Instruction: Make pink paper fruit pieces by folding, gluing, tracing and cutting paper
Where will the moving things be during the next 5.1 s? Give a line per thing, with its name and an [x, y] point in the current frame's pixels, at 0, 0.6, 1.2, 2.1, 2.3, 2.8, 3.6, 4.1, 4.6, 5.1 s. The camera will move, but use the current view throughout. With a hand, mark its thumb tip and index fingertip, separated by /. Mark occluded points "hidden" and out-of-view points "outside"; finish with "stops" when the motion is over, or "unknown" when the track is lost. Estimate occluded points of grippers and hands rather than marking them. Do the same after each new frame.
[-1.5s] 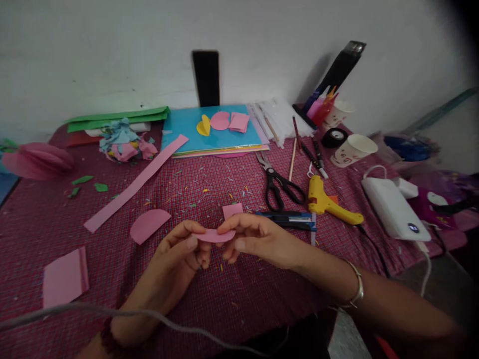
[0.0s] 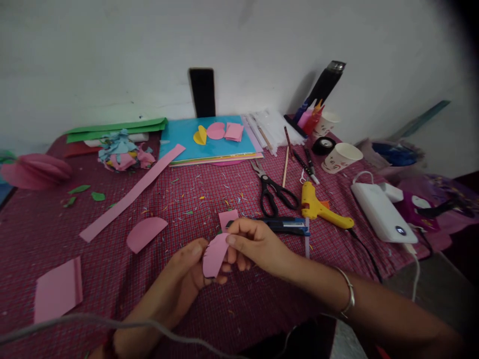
pink folded paper circle with rough edge: [215, 255] [221, 244] [217, 241] [227, 326] [205, 265] [194, 228] [232, 176] stops
blue and black utility knife: [280, 225] [280, 225] [280, 225] [280, 225] [266, 226] [278, 232] [278, 254] stops
folded pink paper rectangle: [229, 220] [229, 220] [229, 220] [229, 220] [229, 220] [229, 220] [232, 227] [206, 206] [222, 224] [226, 225]
left hand: [207, 243]/[224, 250] [205, 252]/[215, 251] [209, 251]/[213, 251] [221, 317]/[225, 335] [199, 266]/[207, 265] [184, 232]/[187, 240] [224, 223]/[230, 222] [195, 215]/[189, 210] [208, 232]/[208, 238] [212, 235]/[211, 243]
right hand: [223, 239]/[226, 244] [227, 230]/[230, 238] [227, 232]/[229, 239] [250, 324]/[252, 322] [255, 236]/[247, 228] [278, 236]/[271, 228] [276, 267]/[276, 263] [268, 239]/[257, 224] [235, 226]/[241, 231] [236, 230]/[233, 234]

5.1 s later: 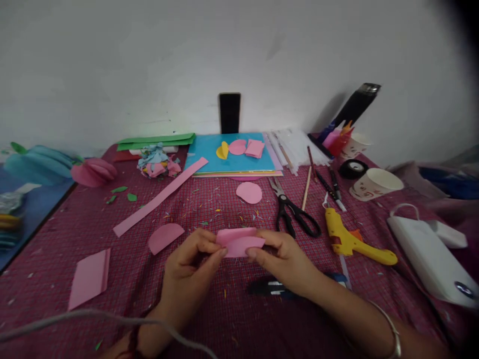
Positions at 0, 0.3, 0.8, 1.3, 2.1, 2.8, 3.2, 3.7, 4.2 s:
pink paper semicircle: [165, 237] [165, 237] [165, 237] [165, 237] [213, 248] [219, 238] [213, 235] [213, 221] [213, 221]
folded pink paper rectangle: [239, 242] [240, 247] [239, 236] [243, 260] [249, 247] [255, 236] [252, 236] [244, 249] [255, 246]
left hand: [225, 250]/[224, 258] [240, 264]/[241, 269] [230, 247]/[222, 253] [242, 263]/[231, 278] [194, 247]/[212, 246] [219, 236]/[208, 216] [213, 228]/[211, 229] [228, 248]/[237, 249] [231, 250]/[235, 254]
right hand: [249, 250]/[246, 253] [254, 255]/[249, 258] [250, 246]/[246, 242] [248, 265]/[249, 263] [245, 248]/[244, 247] [254, 235]/[262, 240] [258, 234]/[254, 236] [253, 248]/[244, 244] [251, 257]/[240, 244]

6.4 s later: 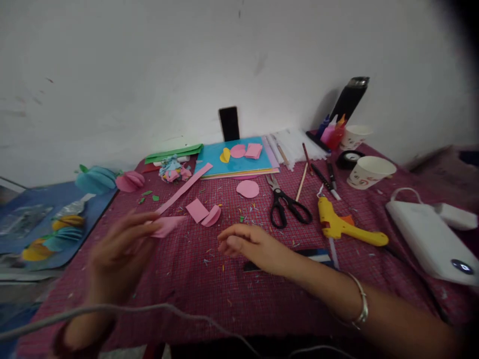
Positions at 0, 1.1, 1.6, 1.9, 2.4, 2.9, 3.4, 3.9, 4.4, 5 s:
pink paper semicircle: [212, 215] [212, 215] [212, 215] [212, 215] [212, 215] [212, 215] [212, 215] [212, 215] [211, 214] [211, 201]
stack of pink paper rectangles: hidden [223, 229] [220, 233] [220, 229] [223, 229] [213, 220] [215, 221] [180, 222] [164, 240] [164, 240]
pink paper rectangle: hidden hidden [230, 228] [233, 220] [229, 233] [244, 246] [238, 255] [241, 220] [240, 217] [241, 212]
right hand: [225, 241]/[217, 244] [230, 232]/[227, 223] [232, 222]/[235, 230] [238, 217]/[244, 223] [239, 227]/[240, 230] [252, 238]/[244, 242] [250, 247]/[237, 248] [245, 215]/[244, 208] [242, 214]/[244, 209] [248, 212]/[248, 203]

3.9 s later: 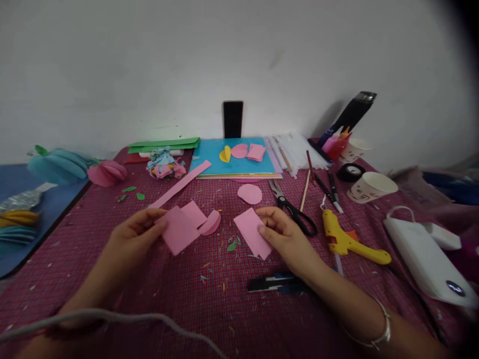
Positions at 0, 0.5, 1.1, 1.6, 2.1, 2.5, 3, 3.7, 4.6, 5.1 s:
pink paper semicircle: [211, 222] [214, 222] [218, 209] [232, 205] [221, 201] [243, 231] [241, 231] [239, 231] [250, 255] [249, 255]
stack of pink paper rectangles: [178, 230] [152, 252] stops
pink paper rectangle: [253, 232] [251, 229] [251, 223] [254, 222] [268, 215] [259, 226] [257, 231] [250, 236] [247, 239] [246, 243]
folded pink paper rectangle: hidden [242, 232] [239, 226] [242, 223] [223, 202] stops
left hand: [173, 224]/[172, 218] [213, 236]/[210, 232] [219, 221]/[225, 214] [236, 210]/[227, 227] [224, 208]/[222, 210] [234, 238]/[230, 246] [237, 231]/[235, 242] [239, 238]/[226, 249] [250, 252]/[239, 257] [250, 256]/[239, 264]
right hand: [258, 227]/[255, 218] [255, 227]/[255, 219] [261, 224]/[260, 213] [264, 224]/[260, 210] [271, 219]/[268, 211] [260, 224]/[256, 219] [254, 228]/[253, 224] [256, 227]/[264, 239] [254, 234]/[264, 247] [249, 243]/[253, 257]

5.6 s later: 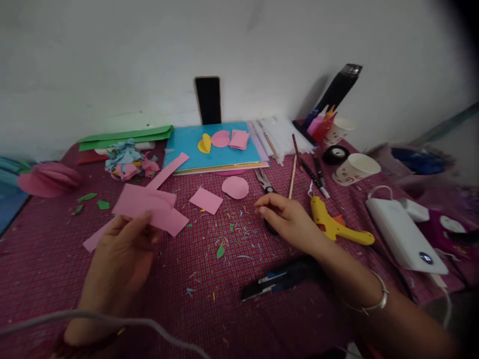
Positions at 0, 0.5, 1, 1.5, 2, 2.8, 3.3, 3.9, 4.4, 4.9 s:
pink folded paper circle with rough edge: [235, 187] [233, 187] [234, 196] [234, 223] [231, 234] [243, 238] [233, 239] [233, 240] [232, 240] [228, 236]
pink paper semicircle: [144, 207] [152, 217] [176, 239] [205, 267] [223, 275] [217, 251] [223, 250] [221, 254] [225, 252] [227, 247]
pink paper rectangle: [156, 203] [168, 204] [165, 213] [172, 213] stops
left hand: [157, 212]/[138, 223] [166, 213]/[157, 219] [161, 216]/[152, 224] [210, 238]/[208, 226] [221, 248]/[216, 263] [218, 240]/[213, 251] [222, 243]/[229, 255] [213, 235]/[230, 257] [226, 245]/[233, 260] [221, 240]/[225, 252]
right hand: [261, 208]/[256, 210] [240, 189]/[233, 170] [240, 195]/[244, 191] [246, 220]/[250, 222] [235, 238]/[234, 219] [244, 231]/[247, 235] [236, 232]/[242, 240] [235, 233]/[242, 243] [236, 232]/[246, 242] [238, 231]/[246, 240]

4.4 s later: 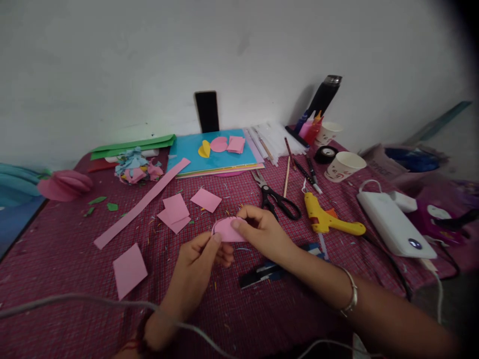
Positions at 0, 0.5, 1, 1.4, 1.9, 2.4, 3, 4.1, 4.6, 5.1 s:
pink folded paper circle with rough edge: [230, 230] [227, 227] [234, 210] [263, 179] [256, 185] [252, 189] [260, 184] [262, 228] [244, 262] [241, 255]
pink paper semicircle: [221, 230] [220, 227] [227, 220] [242, 184] stops
folded pink paper rectangle: [206, 200] [206, 200] [206, 200] [206, 200] [206, 200] [205, 202] [216, 187] [227, 219] [224, 224] [224, 217]
left hand: [224, 234]/[231, 248] [220, 230]/[224, 241] [224, 222]/[228, 234] [217, 189]/[219, 186] [211, 196]/[209, 202] [197, 209]/[206, 207] [216, 190]/[220, 194] [228, 226]/[222, 226] unknown
right hand: [233, 222]/[242, 231] [234, 221]/[242, 230] [245, 206]/[252, 217] [273, 181]/[277, 192] [266, 187]/[270, 194] [263, 191]/[265, 197] [271, 187]/[272, 192] [270, 216]/[268, 217] [252, 245]/[257, 243] [248, 243]/[254, 241]

